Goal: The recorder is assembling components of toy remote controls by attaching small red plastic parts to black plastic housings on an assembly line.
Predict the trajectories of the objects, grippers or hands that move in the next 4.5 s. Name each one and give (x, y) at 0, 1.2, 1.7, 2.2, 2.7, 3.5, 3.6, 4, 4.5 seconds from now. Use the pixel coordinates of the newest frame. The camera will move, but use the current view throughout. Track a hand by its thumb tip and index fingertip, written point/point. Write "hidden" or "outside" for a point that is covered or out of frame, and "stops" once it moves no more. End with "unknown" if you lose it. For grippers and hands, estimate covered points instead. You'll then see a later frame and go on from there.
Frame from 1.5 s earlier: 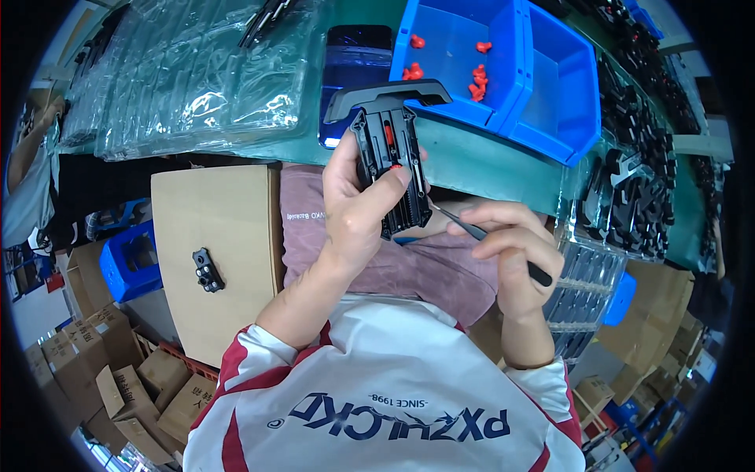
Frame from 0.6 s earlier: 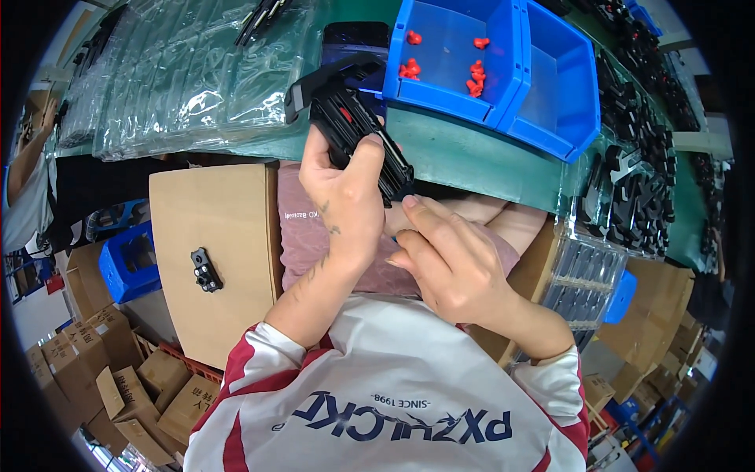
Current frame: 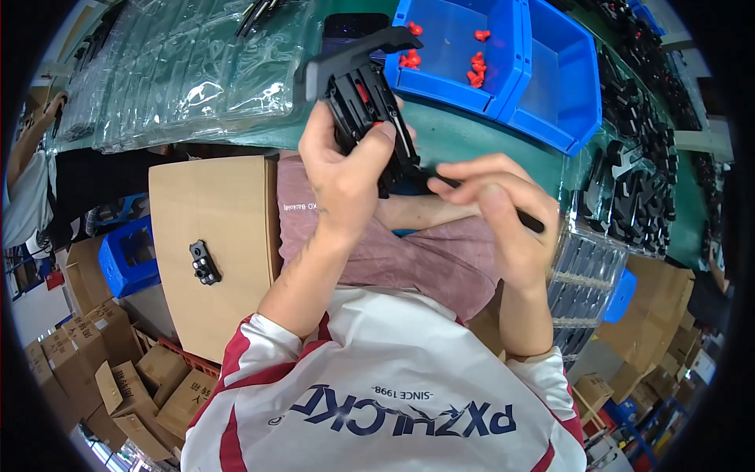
black housing with clamp jaw and red gear: (367, 116) (421, 137) (453, 154) (472, 154) (373, 100) (481, 167) (481, 166) (494, 181) (495, 217)
black tweezers: (484, 201) (469, 252) (497, 252) hidden hidden hidden hidden hidden hidden
black sliding clamp jaw: hidden hidden hidden hidden hidden (473, 245) (474, 240) (485, 254) (484, 276)
left hand: (379, 129)/(375, 93) (423, 150)/(440, 118) (446, 167)/(463, 138) (476, 159)/(480, 123) (376, 108)/(382, 71) (463, 201)/(468, 128) (468, 209)/(473, 134) (483, 217)/(488, 145) (485, 241)/(498, 188)
right hand: (477, 198)/(447, 200) (442, 274)/(434, 256) (479, 258)/(455, 254) (589, 256)/(593, 221) (613, 218)/(614, 208) (484, 274)/(498, 253) (483, 269)/(497, 249) (488, 282)/(502, 265) (491, 302)/(503, 288)

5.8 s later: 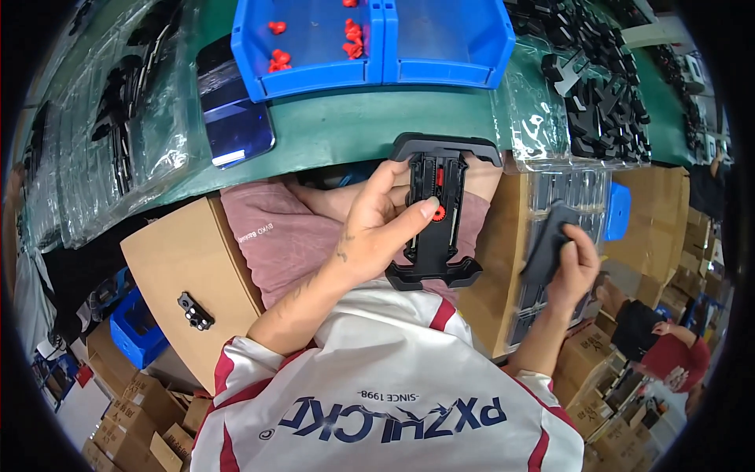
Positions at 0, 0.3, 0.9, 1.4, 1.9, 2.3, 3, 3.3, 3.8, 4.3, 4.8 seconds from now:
black housing with clamp jaw and red gear: (436, 203) (411, 210) (414, 218) (399, 227) (250, 231) hidden hidden hidden hidden hidden hidden
black sliding clamp jaw: (433, 262) (412, 281) (412, 280) (398, 279) (291, 266) hidden hidden hidden hidden hidden hidden
dark cover plate: (550, 245) (418, 221) (413, 226) (398, 238) (258, 232) hidden hidden hidden hidden hidden hidden
large closed cardboard box: (195, 295) (195, 295) (195, 295) (195, 295) (195, 295) (195, 295) (195, 295) (195, 295) (195, 295) (195, 295) (197, 316)
light blue plastic stool: hidden hidden hidden hidden hidden hidden (348, 247) (348, 247) (348, 247) (349, 197) (361, 187)
left hand: (429, 210)/(429, 167) (399, 216)/(396, 179) (402, 240)/(394, 196) (368, 242)/(366, 206) (238, 241)/(229, 200) (231, 278)/(201, 256) (268, 303)/(236, 292) (267, 303)/(237, 294) (263, 300)/(234, 292) (264, 298)/(236, 292) (256, 297)/(228, 293)
right hand: (563, 243)/(563, 226) (437, 218)/(421, 194) (430, 206)/(432, 189) (402, 263)/(399, 238) (322, 272)/(305, 221) unknown

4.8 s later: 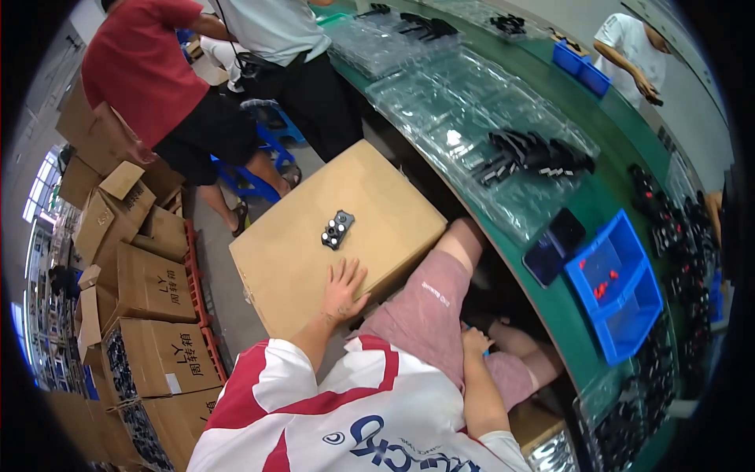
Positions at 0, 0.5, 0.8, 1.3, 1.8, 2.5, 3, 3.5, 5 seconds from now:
large closed cardboard box: (336, 242) (331, 221) (333, 214) (330, 207) stops
light blue plastic stool: (472, 339) (461, 340) (443, 340) (458, 349) stops
left hand: (365, 293)/(363, 267) (348, 284)/(349, 257) (342, 275)/(342, 248) (341, 264)/(341, 236) (423, 273)/(417, 266) (398, 275)/(396, 268) (404, 279)/(400, 269) (399, 277)/(396, 267) (338, 271)/(336, 253)
right hand: (464, 324)/(470, 336) (464, 334)/(466, 342) (468, 335)/(469, 340) (477, 320)/(481, 326) (491, 284)/(488, 289) (505, 285)/(510, 280) (484, 256)/(493, 249) (475, 256)/(482, 260) (467, 305)/(471, 308)

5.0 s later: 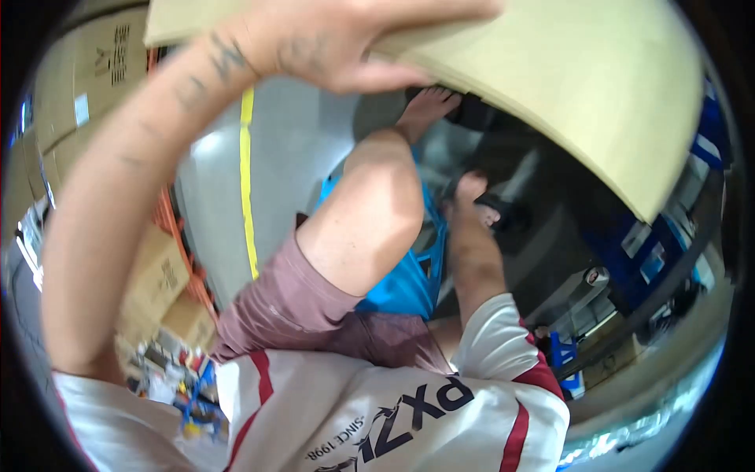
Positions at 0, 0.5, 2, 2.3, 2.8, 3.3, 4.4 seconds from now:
large closed cardboard box: (531, 71) (531, 71) (531, 71) (531, 71) (531, 71) outside hidden
light blue plastic stool: (403, 277) (392, 263) (434, 255) (425, 260) (454, 297) hidden (426, 285)
left hand: (345, 36)/outside (368, 67)/outside outside outside (415, 50)/outside unknown
right hand: (461, 184)/(459, 188) (433, 216)/(430, 217) (433, 256)/(433, 250) (454, 258)/(461, 253) (463, 299)/(456, 290) (606, 253)/(611, 239) (627, 177)/(606, 171)

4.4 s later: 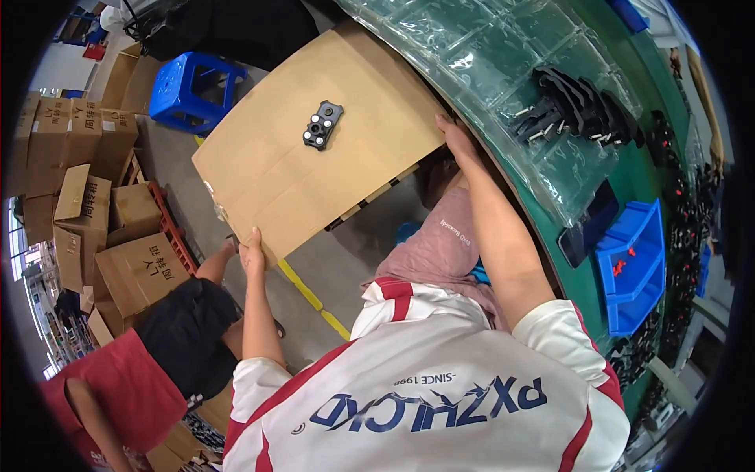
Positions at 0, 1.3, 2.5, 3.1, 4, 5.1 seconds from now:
black housing with four silver studs: (322, 125) (328, 140) hidden (523, 260) (523, 256) (545, 283)
large closed cardboard box: (321, 142) (457, 209) stops
left hand: (254, 230)/(252, 239) (351, 157)/(339, 136) (442, 246)/(450, 221) (545, 285)/(562, 273) (559, 286)/(569, 263) (579, 295)/(580, 290)
right hand: (438, 117)/(444, 124) (535, 309)/(524, 311) (589, 265)/(587, 254) (566, 287)/(569, 278) (605, 274)/(606, 271) (617, 286)/(614, 279)

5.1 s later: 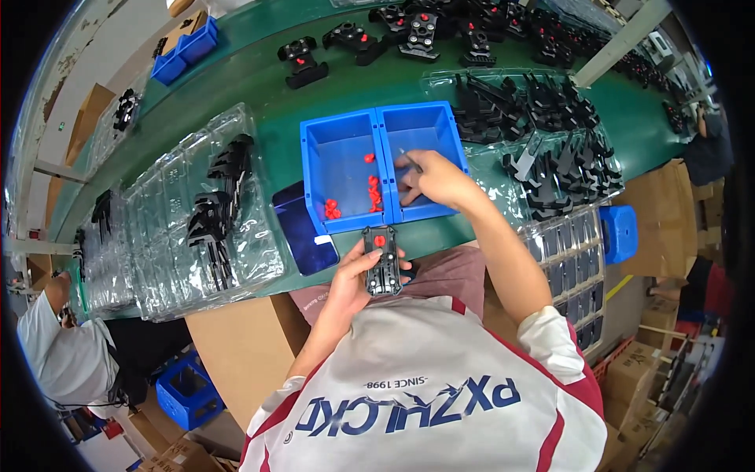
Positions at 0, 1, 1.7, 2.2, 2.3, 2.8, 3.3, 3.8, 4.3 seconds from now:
black housing with four silver studs: (381, 261) (379, 270) (378, 267) (375, 264) (369, 269) (296, 294) (348, 303) (360, 300) hidden
black tweezers: hidden hidden (403, 215) (417, 216) stops
blue double bin with red parts: (383, 165) (383, 165) (383, 165) (383, 165) (383, 165) (383, 165) (349, 136) (376, 133) (446, 132)
left hand: (375, 254)/(387, 238) (375, 249)/(385, 249) (374, 248)/(379, 241) (369, 240)/(371, 232) (363, 245)/(365, 238) (277, 270)/(283, 268) (341, 277)/(350, 272) (359, 273)/(368, 264) unknown
right hand: (403, 182)/(397, 181) (407, 234)/(402, 213) (418, 219)/(416, 214) (427, 227)/(423, 222) (425, 236)/(421, 231) (333, 242)/(329, 211) (336, 234)/(342, 204) (398, 195)/(401, 187) (474, 193)/(482, 187)

